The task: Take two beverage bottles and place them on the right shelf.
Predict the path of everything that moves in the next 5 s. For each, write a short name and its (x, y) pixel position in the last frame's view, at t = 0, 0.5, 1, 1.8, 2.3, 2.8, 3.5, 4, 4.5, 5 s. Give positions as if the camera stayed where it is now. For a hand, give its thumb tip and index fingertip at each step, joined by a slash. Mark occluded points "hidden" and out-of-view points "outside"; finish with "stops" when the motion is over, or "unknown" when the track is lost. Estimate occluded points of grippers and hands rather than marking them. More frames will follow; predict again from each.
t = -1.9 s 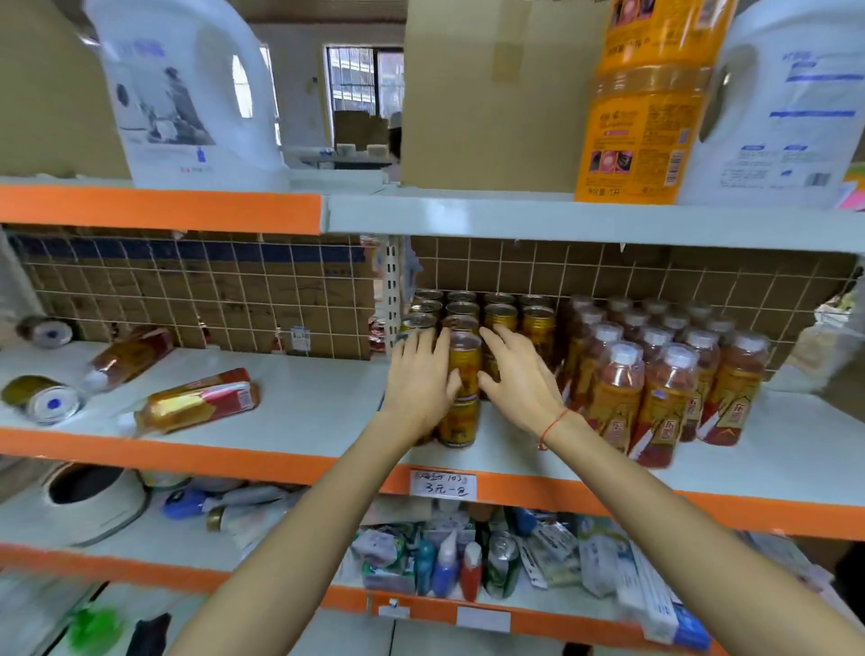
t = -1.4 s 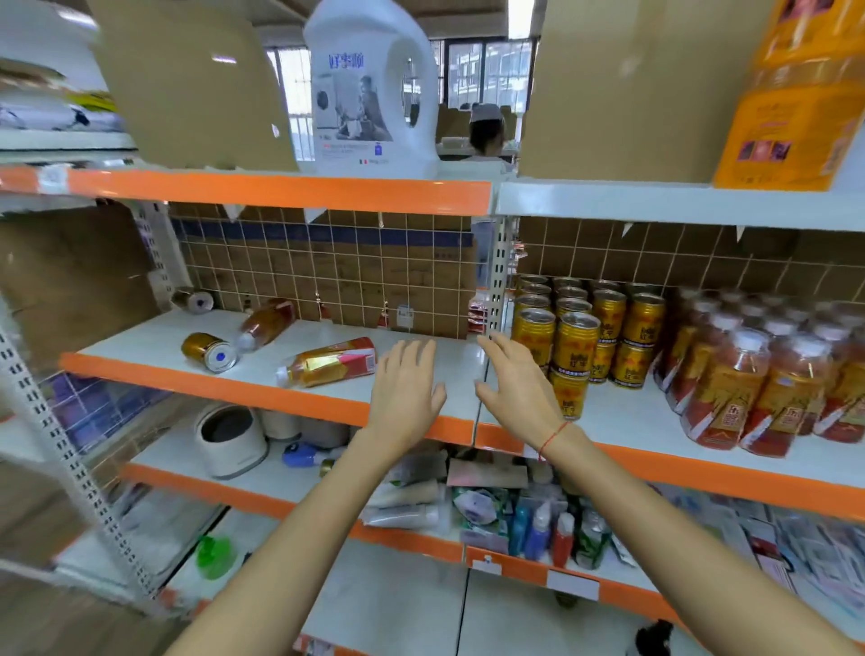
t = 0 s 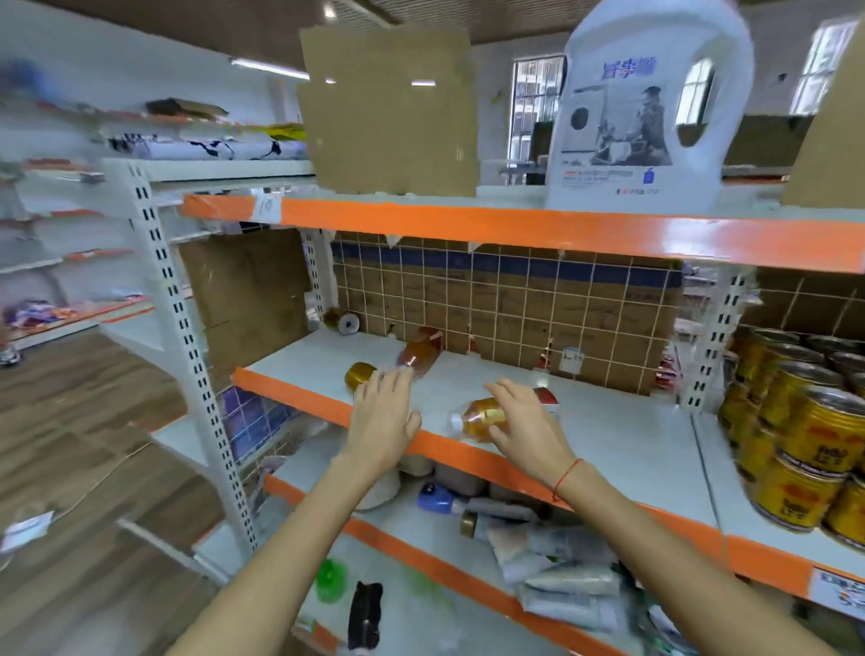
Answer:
orange drink bottle with white cap: (420, 352) (420, 352) (420, 352) (422, 349) (427, 348) (450, 358) stops
orange drink bottle with white cap: (501, 414) (501, 414) (501, 414) (502, 416) (500, 412) (536, 379) (542, 381) (531, 374) stops
left hand: (414, 409)/(410, 372) (372, 389)/(369, 362) (405, 349)/(400, 325) (428, 378)/(412, 355) (407, 359)/(412, 327) (443, 332)/(468, 335) (476, 327)/(448, 296) (467, 332)/(458, 307) (470, 361)/(442, 323) (468, 380)/(437, 340)
right hand: (488, 417)/(486, 377) (460, 398)/(458, 366) (487, 378)/(485, 345) (495, 436)/(478, 397) (488, 436)/(480, 397) (506, 374)/(539, 351) (524, 402)/(552, 358) (502, 389)/(547, 359) (497, 400)/(545, 367) (502, 399)/(547, 372)

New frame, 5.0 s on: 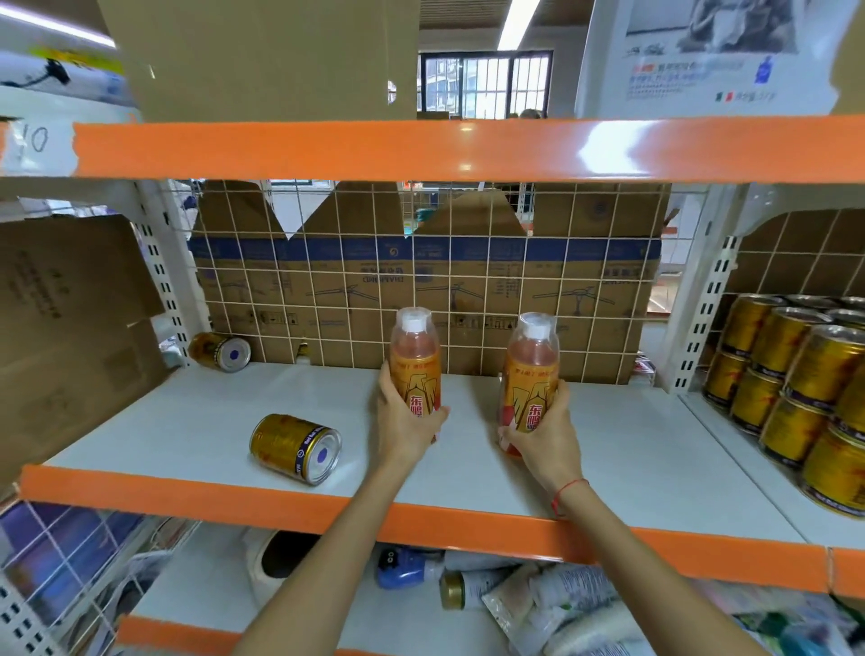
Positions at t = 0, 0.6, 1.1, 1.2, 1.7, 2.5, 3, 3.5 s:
orange drink bottle with white cap: (415, 375) (416, 376) (428, 381) (434, 385) (455, 420) outside outside outside
orange drink bottle with white cap: (530, 385) (527, 383) (551, 382) (564, 388) (617, 427) outside hidden hidden
left hand: (446, 409)/(389, 360) (446, 366)/(398, 348) (458, 376)/(409, 349) (466, 379)/(417, 353) (491, 418)/(435, 379) outside/(836, 556) unknown
right hand: (498, 427)/(547, 379) (504, 387)/(551, 370) (520, 390)/(570, 366) (532, 396)/(581, 372) (577, 433)/(636, 410) outside unknown

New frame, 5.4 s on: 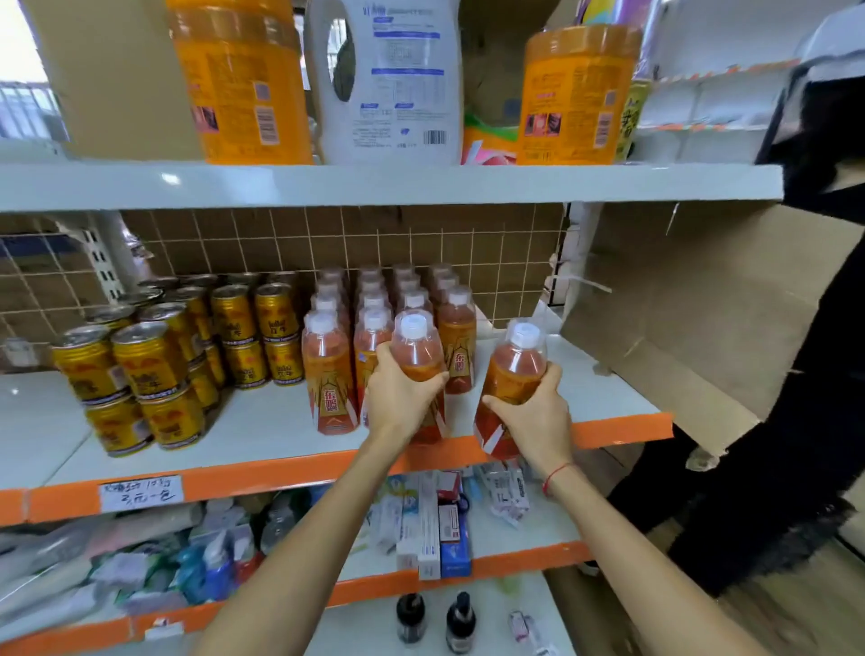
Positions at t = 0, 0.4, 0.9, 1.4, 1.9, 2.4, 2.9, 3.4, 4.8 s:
orange drink bottle with white cap: (510, 390) (492, 370) (482, 371) (482, 373) (480, 373) (470, 367) (466, 361) (466, 361) (464, 351)
left hand: (448, 369)/(395, 345) (456, 365)/(406, 346) (455, 370)/(405, 342) (435, 364)/(429, 291) (434, 372)/(440, 304) (432, 361)/(436, 298) (428, 362)/(435, 300) (429, 359)/(433, 298) (309, 375)/(297, 338)
right hand: (480, 390)/(527, 368) (468, 377)/(508, 354) (460, 383)/(497, 351) (481, 405)/(491, 343) (477, 397)/(484, 341) (463, 389)/(475, 334) (459, 381)/(473, 331) (458, 382)/(473, 330) (407, 353)/(414, 309)

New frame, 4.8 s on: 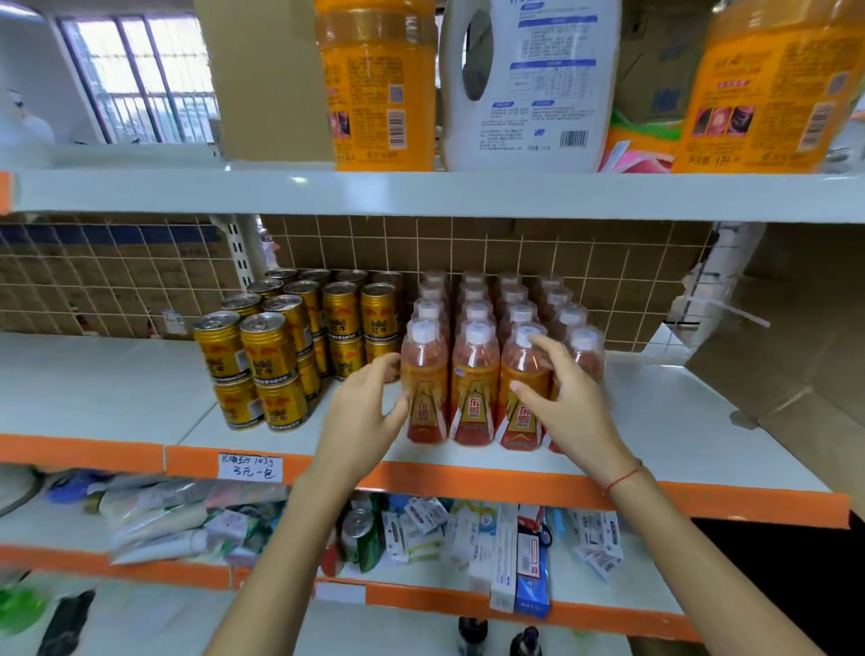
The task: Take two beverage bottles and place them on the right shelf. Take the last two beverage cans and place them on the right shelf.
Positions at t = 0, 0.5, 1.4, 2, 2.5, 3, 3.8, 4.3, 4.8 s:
left hand: (407, 387)/(399, 347) (285, 496)/(279, 464) outside outside outside outside outside outside outside
right hand: (512, 379)/(525, 331) (409, 439)/(406, 385) (28, 525)/(32, 458) outside outside outside outside outside outside

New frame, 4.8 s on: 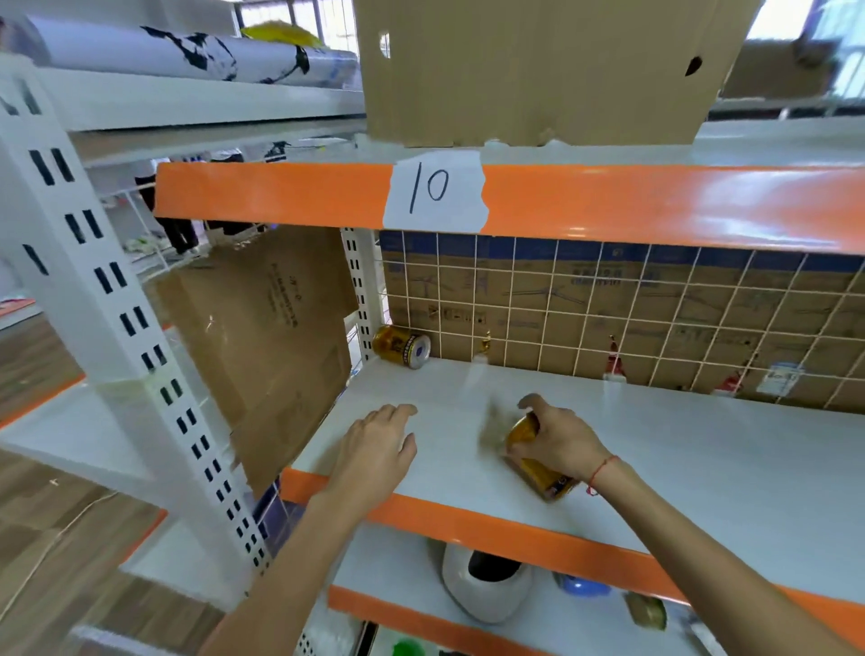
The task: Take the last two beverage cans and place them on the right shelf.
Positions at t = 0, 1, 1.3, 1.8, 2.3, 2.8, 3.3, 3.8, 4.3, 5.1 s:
gold Red Bull can: (542, 457) (521, 423) (521, 424) (523, 426) (521, 425) (521, 427) (525, 423) (529, 429) (528, 425) (522, 421)
gold Red Bull can: (401, 346) (401, 346) (401, 346) (401, 346) (406, 347) (418, 347) (446, 387) (464, 416) stops
left hand: (412, 427)/(416, 398) (419, 416)/(419, 390) (399, 390)/(392, 369) (390, 343)/(381, 349) (412, 328)/(394, 338) (424, 334)/(397, 330) (452, 398)/(458, 355) (472, 434)/(476, 381) (474, 420)/(473, 389) (488, 440)/(465, 380)
right hand: (502, 444)/(518, 404) (502, 410)/(511, 395) (498, 405)/(513, 395) (497, 407)/(512, 402) (495, 404)/(508, 396) (496, 403)/(511, 396) (515, 433)/(507, 394) (540, 451)/(517, 397) (522, 431)/(517, 395) (506, 427)/(544, 382)

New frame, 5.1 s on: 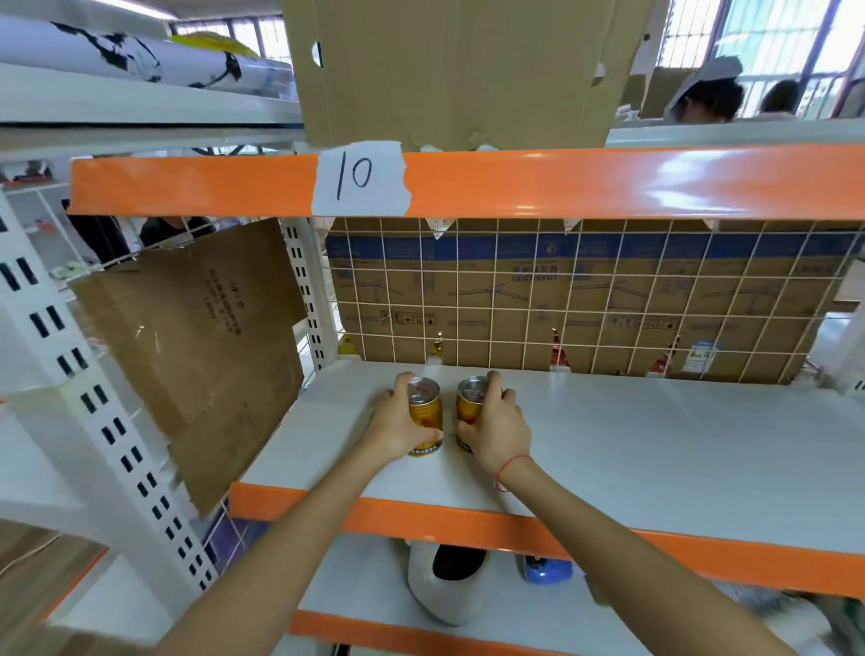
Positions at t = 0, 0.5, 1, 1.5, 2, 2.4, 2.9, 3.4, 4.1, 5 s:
gold Red Bull can: (473, 413) (523, 406) (663, 418) outside outside hidden outside outside outside outside
gold Red Bull can: (422, 415) (439, 399) (559, 392) (671, 428) outside outside outside outside outside outside
left hand: (441, 433)/(416, 377) (458, 414)/(433, 365) (583, 413)/(558, 350) (705, 458)/(677, 378) outside outside outside outside outside outside
right hand: (457, 419)/(491, 373) (508, 411)/(538, 375) (642, 418)/(687, 375) (837, 509)/outside outside unknown

